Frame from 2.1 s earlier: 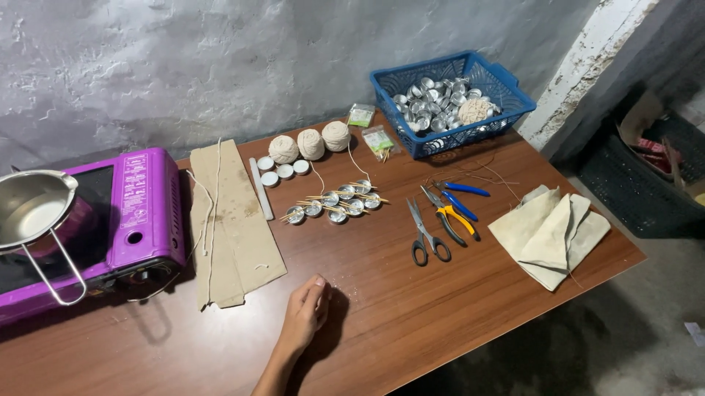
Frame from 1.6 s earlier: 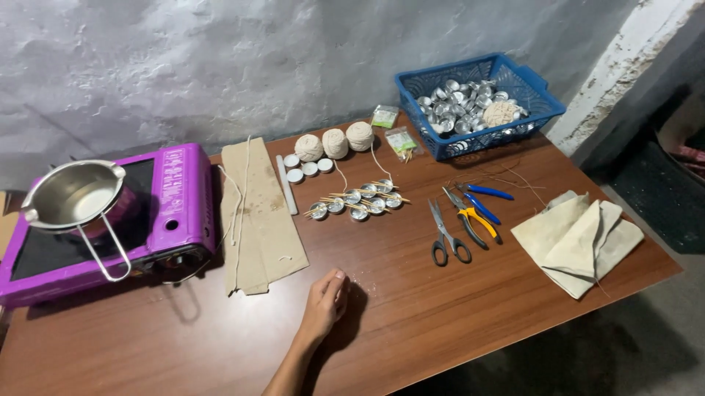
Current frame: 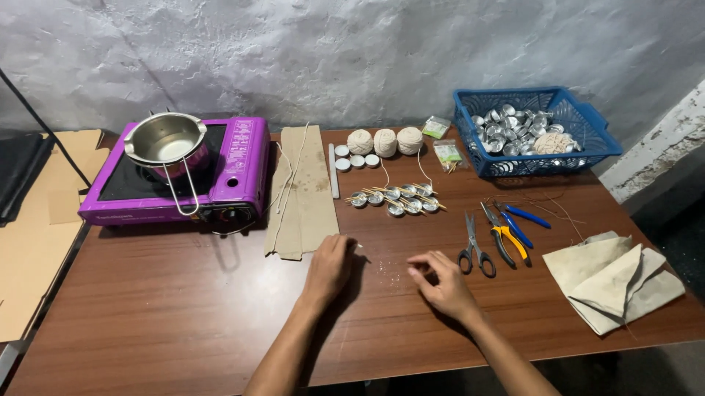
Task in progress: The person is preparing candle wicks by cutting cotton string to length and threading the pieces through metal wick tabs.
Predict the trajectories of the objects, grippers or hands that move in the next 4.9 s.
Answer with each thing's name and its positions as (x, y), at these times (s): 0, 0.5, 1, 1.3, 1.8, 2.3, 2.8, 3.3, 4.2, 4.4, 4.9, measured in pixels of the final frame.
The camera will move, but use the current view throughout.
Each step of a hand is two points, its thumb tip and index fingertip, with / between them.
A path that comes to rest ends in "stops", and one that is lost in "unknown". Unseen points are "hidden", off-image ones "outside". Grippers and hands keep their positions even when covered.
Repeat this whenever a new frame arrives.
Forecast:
short white wick piece: (359, 246) (375, 253) (378, 259) (383, 264) (380, 262) stops
left hand: (357, 253)/(352, 246) (375, 258)/(373, 256) (377, 266)/(375, 266) (379, 266)/(380, 268) (379, 266)/(379, 264) (375, 261)/(376, 260) (378, 266)/(378, 261) (382, 266)/(378, 262) (376, 262)/(377, 260) stops
right hand: (412, 273)/(409, 266) (378, 255)/(374, 256) (383, 260)/(378, 262) (386, 263)/(382, 266) (384, 264)/(383, 264) (394, 251)/(391, 257) (385, 265)/(382, 262) (385, 264)/(385, 262) (435, 217)/(432, 213) (467, 186)/(461, 179) (454, 179)/(449, 163)

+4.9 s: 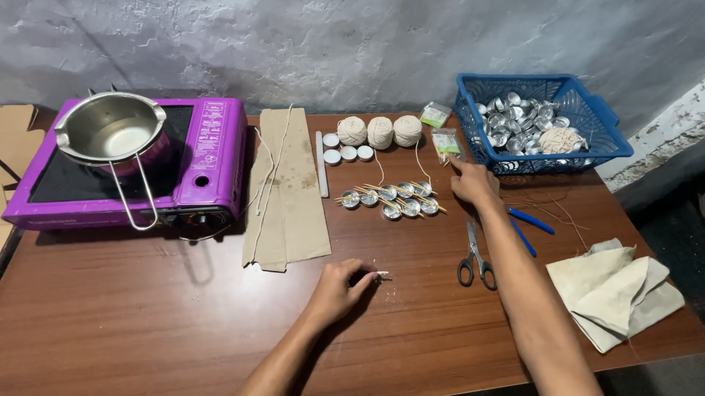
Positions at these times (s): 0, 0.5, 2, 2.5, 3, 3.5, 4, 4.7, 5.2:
short white wick piece: (381, 273) (382, 273) (380, 272) (380, 272) (370, 262) (377, 269) stops
pair of wooden toothpicks: hidden (450, 165) (451, 164) (461, 170) (410, 258) (407, 258) (415, 253) (411, 262) (395, 263)
left hand: (374, 275)/(376, 273) (375, 275)/(376, 273) (374, 276)/(376, 273) (373, 274)/(374, 271) (365, 265)/(364, 263) (370, 271)/(369, 268) stops
right hand: (458, 177)/(452, 159) (454, 169)/(454, 167) (454, 171)/(456, 168) (465, 183)/(468, 178) (426, 261)/(423, 255) (419, 254)/(412, 244) (430, 248)/(421, 244) (416, 261)/(413, 256) (401, 265)/(400, 262)

